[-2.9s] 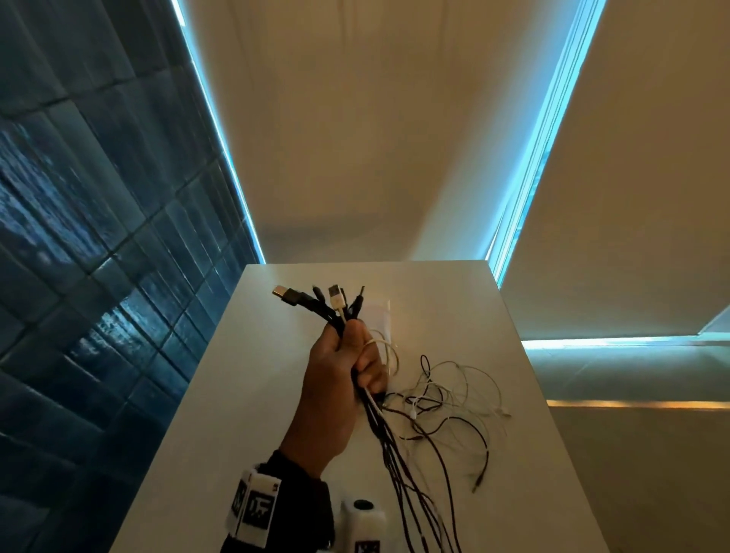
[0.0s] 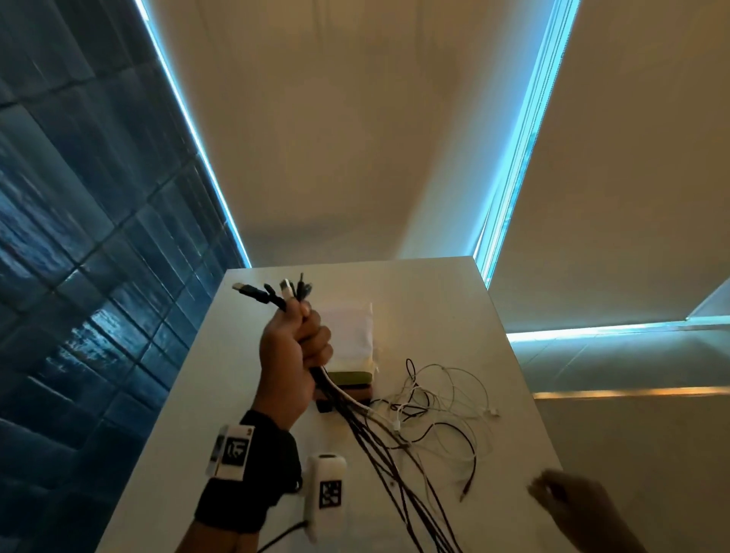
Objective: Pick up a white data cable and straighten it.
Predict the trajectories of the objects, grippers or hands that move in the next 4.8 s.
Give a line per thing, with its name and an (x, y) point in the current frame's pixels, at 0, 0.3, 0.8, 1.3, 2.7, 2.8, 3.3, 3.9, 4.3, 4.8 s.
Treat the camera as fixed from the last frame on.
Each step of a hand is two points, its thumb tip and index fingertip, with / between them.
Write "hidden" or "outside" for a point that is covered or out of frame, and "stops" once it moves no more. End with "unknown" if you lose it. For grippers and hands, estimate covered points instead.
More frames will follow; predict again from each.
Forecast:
bundle of black and white cables: hidden (340, 377) (345, 380) (355, 379) (312, 396) (312, 403) (324, 400) (314, 391) (301, 401) (321, 398)
white data cable: (456, 379) (456, 379) (438, 367) (369, 336) (353, 374) (351, 367) (332, 363) (339, 377) (344, 381) (325, 359)

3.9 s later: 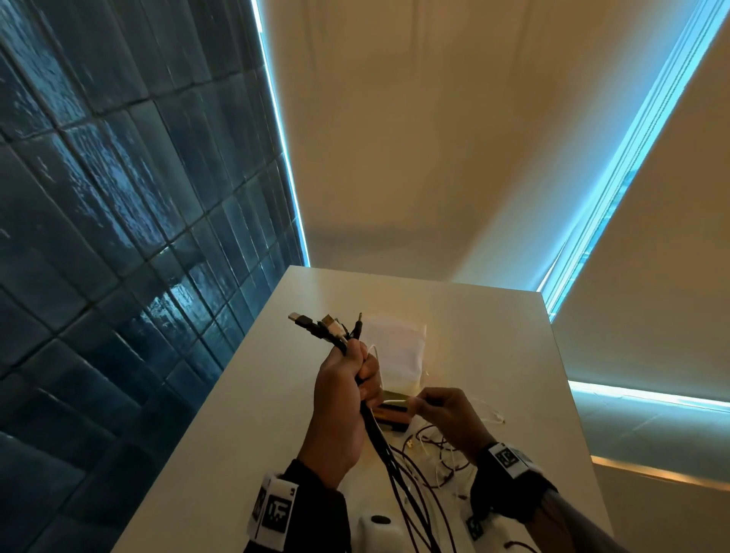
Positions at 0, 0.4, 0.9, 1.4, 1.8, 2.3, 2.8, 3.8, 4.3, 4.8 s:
bundle of black and white cables: (366, 413) (353, 420) (370, 419) (362, 418) (348, 424) (370, 414) (366, 402) (355, 418) hidden hidden
white data cable: (390, 401) (393, 405) (382, 382) (384, 401) (374, 407) (381, 358) (385, 379) (426, 409) hidden hidden
left hand: (357, 342)/(364, 360) (341, 345)/(347, 364) (350, 350)/(367, 355) (343, 344)/(352, 365) (330, 347)/(337, 368) (352, 354)/(366, 361) (342, 344)/(348, 353) (343, 346)/(361, 365) unknown
right hand: (408, 400)/(410, 416) (438, 409)/(434, 424) (395, 397)/(389, 398) (409, 409)/(410, 429) (426, 406)/(429, 422) (401, 377)/(399, 383) (403, 418)/(403, 426) (577, 464)/(564, 465) unknown

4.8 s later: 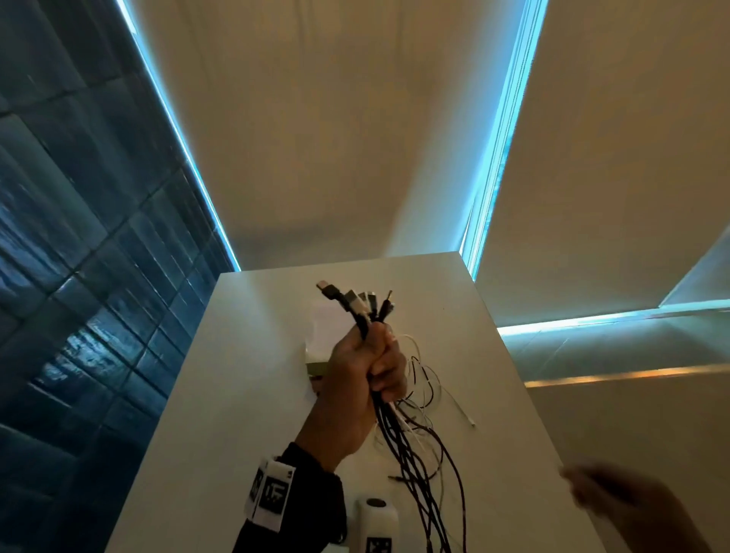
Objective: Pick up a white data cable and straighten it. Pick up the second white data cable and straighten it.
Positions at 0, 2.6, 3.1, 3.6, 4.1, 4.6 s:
bundle of black and white cables: hidden hidden (278, 400) (303, 402) (327, 376) (332, 365)
white data cable: hidden (364, 382) (364, 382) (327, 330) (332, 306) (329, 307)

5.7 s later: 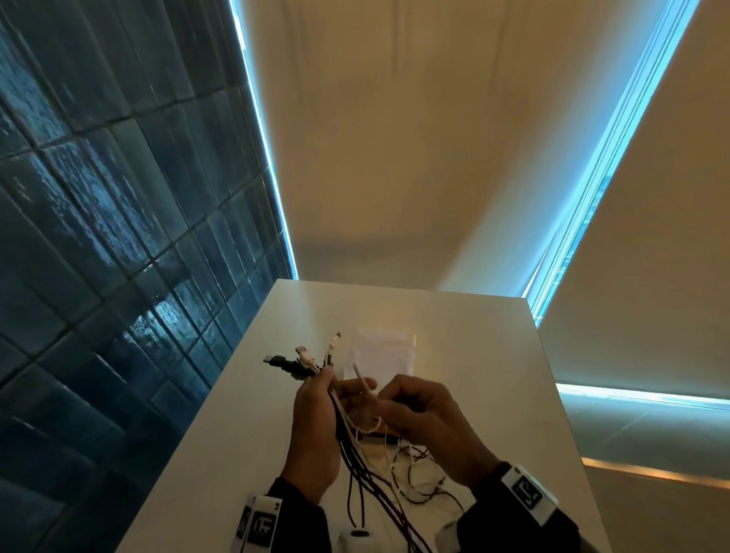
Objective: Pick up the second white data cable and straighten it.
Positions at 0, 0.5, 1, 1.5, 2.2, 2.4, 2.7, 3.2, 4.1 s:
bundle of black and white cables: (343, 433) (345, 442) (319, 448) (357, 437) (345, 426) (332, 429) (342, 435) (357, 437) (333, 414)
white data cable: (367, 416) (375, 411) (356, 431) (374, 416) (371, 401) (357, 410) (381, 439) (392, 417) (376, 394)
thin black cable: (420, 477) (420, 477) (420, 477) (420, 477) (420, 477) (425, 470) (423, 460) (413, 480) (421, 475)
left hand: (329, 367)/(348, 375) (330, 357)/(329, 376) (305, 358)/(302, 381) (347, 367)/(364, 380) (323, 338)/(326, 358) (312, 341)/(312, 360) (333, 357)/(336, 374) (334, 361)/(352, 375) (310, 335)/(310, 361)
right hand: (381, 405)/(382, 415) (384, 429)/(383, 444) (414, 410)/(414, 426) (383, 405)/(376, 409) (413, 417)/(407, 437) (420, 420)/(418, 438) (417, 386)/(409, 393) (359, 397)/(359, 412) (397, 418)/(397, 437)

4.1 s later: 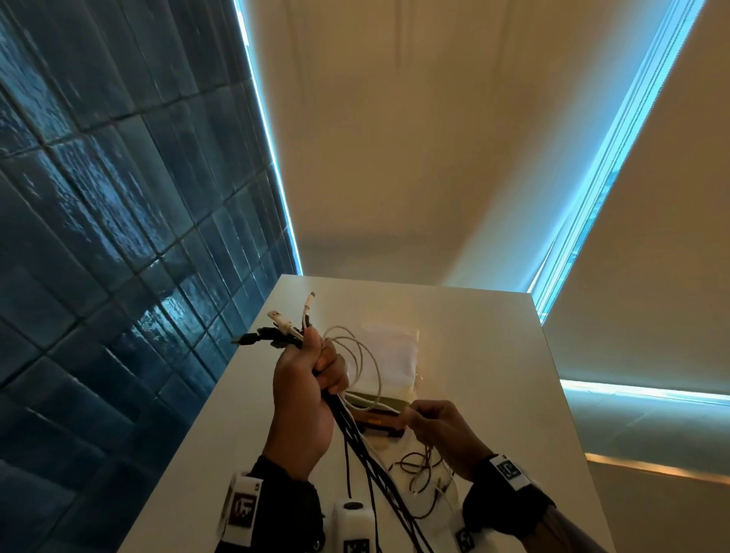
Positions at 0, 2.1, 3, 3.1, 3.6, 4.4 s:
bundle of black and white cables: (334, 405) (383, 386) (326, 434) (321, 439) (300, 456) (311, 456)
white data cable: hidden (426, 508) (426, 508) (426, 508) (426, 508) (396, 475)
left hand: (312, 327)/(312, 352) (359, 260)/(363, 282) unknown
right hand: (399, 410)/(398, 429) outside unknown

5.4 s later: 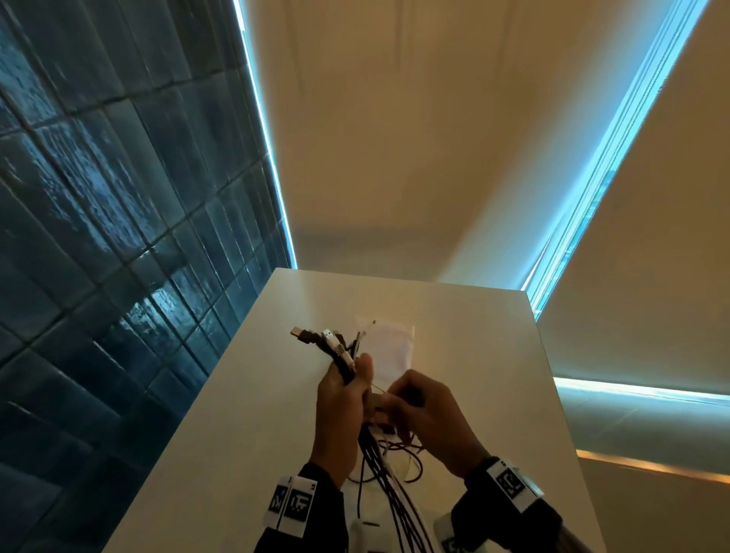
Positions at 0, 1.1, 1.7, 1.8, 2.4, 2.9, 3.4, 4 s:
bundle of black and white cables: (365, 436) (334, 437) (352, 427) (353, 429) (337, 441) (353, 437) (358, 432) (323, 440)
white data cable: (379, 391) (383, 433) (374, 403) (384, 402) (367, 411) (375, 372) (391, 396) (358, 419)
thin black cable: (399, 458) (435, 477) (425, 482) (432, 493) (451, 468) (425, 450) (413, 491) (413, 491)
left hand: (368, 358)/(373, 375) (320, 356)/(326, 379) (338, 365)/(361, 376) (337, 366)/(346, 382) (318, 362)/(320, 388) (336, 376)/(347, 384) (339, 362)/(343, 386) (299, 368)/(304, 389)
right hand: (384, 395)/(390, 401) (424, 419)/(425, 444) (382, 426)/(383, 439) (386, 428)/(391, 445) (399, 425)/(410, 459) (402, 386)/(394, 401) (382, 426)/(387, 446) (416, 405)/(417, 429)

